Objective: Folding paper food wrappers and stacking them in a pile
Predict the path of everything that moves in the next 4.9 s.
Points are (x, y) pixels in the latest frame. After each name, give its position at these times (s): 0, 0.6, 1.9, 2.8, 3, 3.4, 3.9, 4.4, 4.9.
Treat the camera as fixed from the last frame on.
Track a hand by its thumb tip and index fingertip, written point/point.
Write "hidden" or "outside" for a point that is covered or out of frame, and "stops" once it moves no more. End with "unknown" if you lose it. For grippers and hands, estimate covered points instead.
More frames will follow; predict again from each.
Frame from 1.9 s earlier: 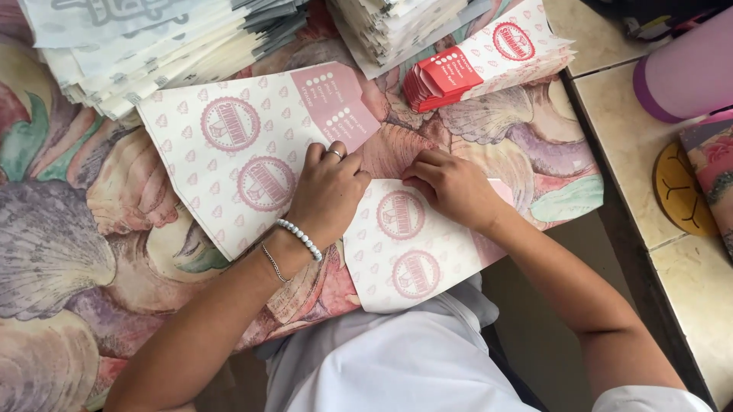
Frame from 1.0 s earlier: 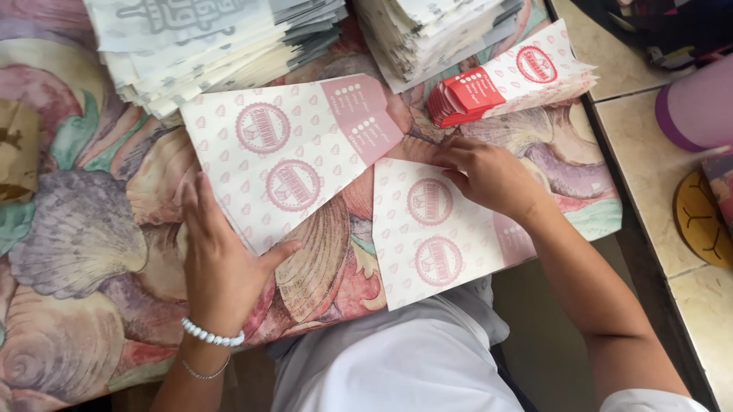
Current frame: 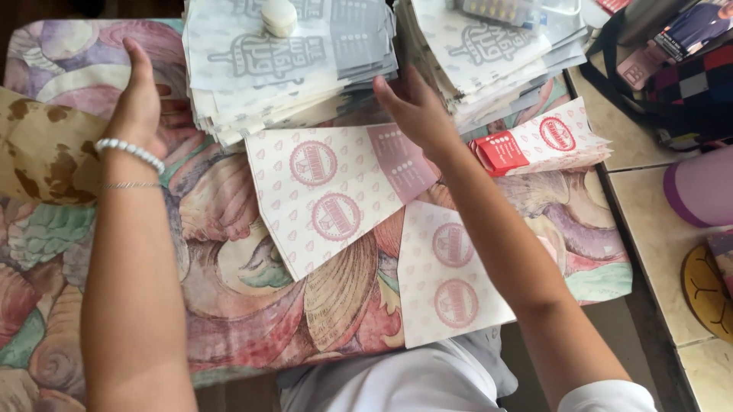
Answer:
stack of flat pink-and-white wrappers: (337, 185) (337, 185) (337, 185) (338, 181) (334, 169) (324, 157) (330, 166) (333, 135) (316, 148)
tall stack of grey-and-white wrappers: (289, 59) (288, 47) (267, 21) (268, 56) stops
left hand: (124, 35)/(144, 62) (226, 29)/(227, 38) (167, 0)/(156, 25) (282, 180)/(251, 176) (279, 171)/(250, 168) (269, 154)/(242, 151) (278, 150)/(260, 145) (278, 156)/(254, 143) (268, 154)/(249, 140)
right hand: (374, 83)/(410, 66) (363, 32)/(361, 58) (344, 48)/(386, 34) (411, 208)/(422, 133) (410, 198)/(421, 121) (396, 180)/(412, 102) (396, 203)/(411, 119) (404, 139)/(412, 93) (393, 147)/(385, 119)

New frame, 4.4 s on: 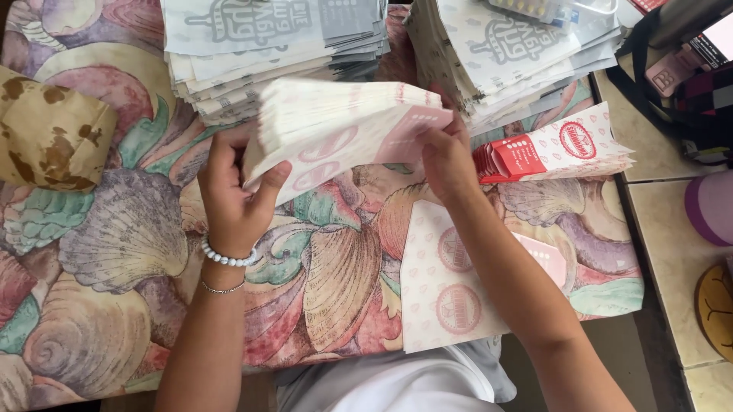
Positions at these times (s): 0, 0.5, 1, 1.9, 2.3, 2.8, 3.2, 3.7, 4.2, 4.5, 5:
thin bunch of red-and-white paper wrappers: (465, 279) (465, 279) (465, 279) (465, 279) (465, 279) (465, 279) (465, 279) (465, 279) (484, 283) (483, 287) (495, 241)
stack of flat pink-and-white wrappers: (341, 135) (323, 147) (325, 158) (301, 117) (310, 144) (311, 156) (315, 164) (325, 157) (328, 163) stops
left hand: (282, 158)/(257, 143) (272, 154)/(253, 138) (286, 152)/(266, 149) (254, 132)/(226, 103) (257, 142)/(249, 126) (264, 155)/(257, 142) (270, 158)/(265, 158) (281, 149)/(249, 152) (431, 262)/(410, 239) (426, 266)/(416, 242) (440, 242)/(438, 227)
right hand: (416, 140)/(427, 91) (404, 149)/(397, 119) (378, 135)/(393, 115) (388, 120)/(394, 75) (397, 126)/(393, 98) (391, 135)/(388, 110) (396, 138)/(392, 112) (418, 152)/(442, 99) (556, 281)/(577, 264) (547, 286)/(562, 273) (557, 258)/(585, 240)

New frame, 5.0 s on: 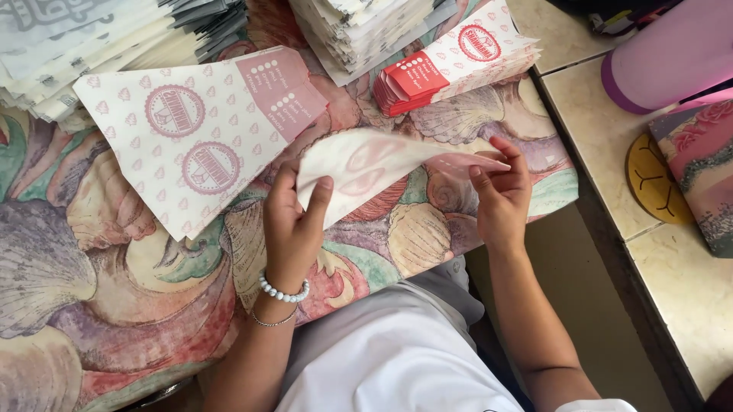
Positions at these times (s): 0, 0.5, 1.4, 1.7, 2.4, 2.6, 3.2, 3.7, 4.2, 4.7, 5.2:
thin bunch of red-and-white paper wrappers: (395, 166) (399, 148) (365, 186) (368, 185) (351, 193) (345, 195) (392, 236) stops
left hand: (321, 180)/(323, 167) (315, 161)/(319, 150) (264, 199)/(274, 193) (268, 197)/(276, 191) (270, 199)/(281, 189) (275, 201)/(286, 190) (326, 183)/(332, 175) (326, 181)/(333, 179) (318, 180)/(330, 179) (318, 180)/(322, 184) (321, 185)/(329, 188)
right hand: (474, 168)/(497, 142) (465, 170)/(494, 145) (447, 177)/(476, 139) (441, 175)/(468, 139) (385, 222)/(399, 181) (388, 191)/(389, 188) (375, 177)/(373, 171) (377, 178)/(374, 175) (389, 179)/(382, 178) (387, 182)/(377, 180) (382, 191)/(375, 188)

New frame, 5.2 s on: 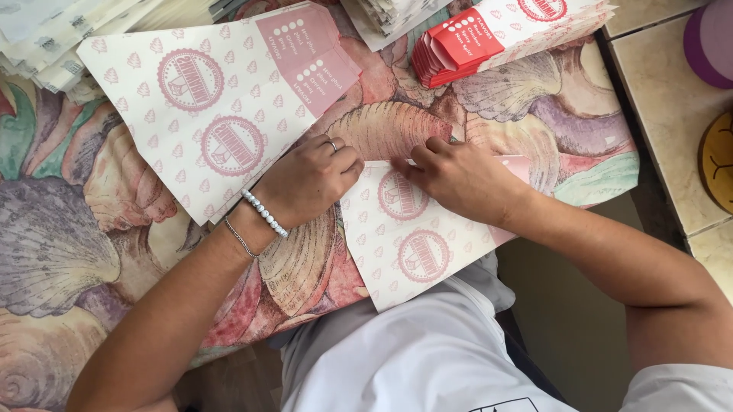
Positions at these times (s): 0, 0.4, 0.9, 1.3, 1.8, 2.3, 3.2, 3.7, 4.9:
left hand: (350, 164)/(357, 167) (330, 167)/(332, 172) (370, 192)/(384, 168) (374, 196)/(387, 161) (378, 196)/(408, 156) (383, 196)/(406, 162) (429, 187)/(451, 150) (445, 189)/(453, 158) (462, 192)/(489, 155)
right hand: (417, 172)/(409, 168) (418, 171)/(391, 164) (428, 172)/(414, 169) (495, 154)/(478, 149) (487, 166)/(467, 163) (483, 171)/(442, 161) (490, 179)/(486, 171) (519, 173)/(503, 158) (514, 164)/(523, 174)

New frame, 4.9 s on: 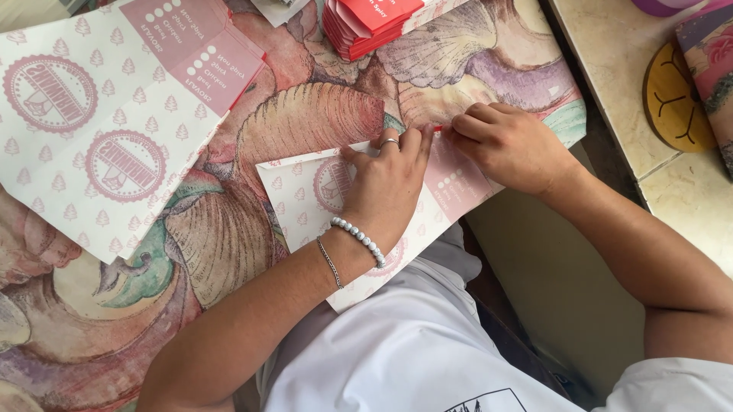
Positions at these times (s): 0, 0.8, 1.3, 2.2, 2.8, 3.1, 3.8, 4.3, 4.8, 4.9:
thin bunch of red-and-white paper wrappers: (378, 204) (375, 209) (369, 214) (365, 215) (368, 208) (367, 211) (371, 214) (375, 210) stops
left hand: (405, 171)/(425, 127) (386, 167)/(393, 137) (322, 200)/(300, 149) (335, 201)/(314, 155) (354, 198)/(334, 142) (357, 203)/(332, 147) (321, 202)/(290, 158) (357, 193)/(340, 146) (363, 192)/(355, 144) (358, 195)/(352, 147)
right hand: (454, 133)/(465, 142) (443, 157)/(419, 132) (408, 167)/(398, 133) (369, 191)/(366, 134) (370, 177)/(375, 137) (358, 187)/(357, 141) (351, 196)/(347, 145) (382, 180)/(381, 138) (386, 176)/(391, 143) (412, 166)/(417, 140)

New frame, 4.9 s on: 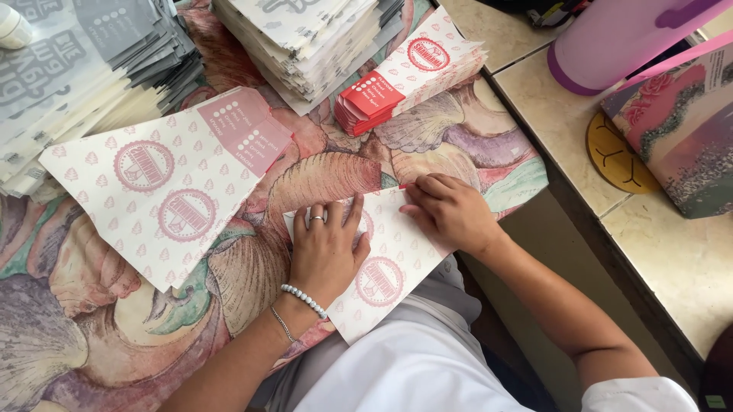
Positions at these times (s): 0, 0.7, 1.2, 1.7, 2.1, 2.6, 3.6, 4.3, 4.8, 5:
thin bunch of red-and-white paper wrappers: (380, 245) (382, 242) (391, 237) (390, 164) (414, 220) (396, 204) (405, 218) (398, 224) stops
left hand: (364, 234)/(358, 197) (382, 222)/(375, 183) (371, 204)/(377, 190) (326, 192)/(331, 183) (285, 309)/(209, 209) (321, 212)/(313, 198) (334, 267)/(340, 259) (333, 262)/(332, 261) stops
right hand: (405, 208)/(408, 190) (455, 176)/(459, 162) (477, 214)/(475, 141) (398, 190)/(399, 158) (434, 188)/(435, 165) (377, 179)/(369, 167) (350, 301)/(349, 271) (356, 260)/(358, 259) (364, 257)/(362, 256) (365, 257)/(364, 256)

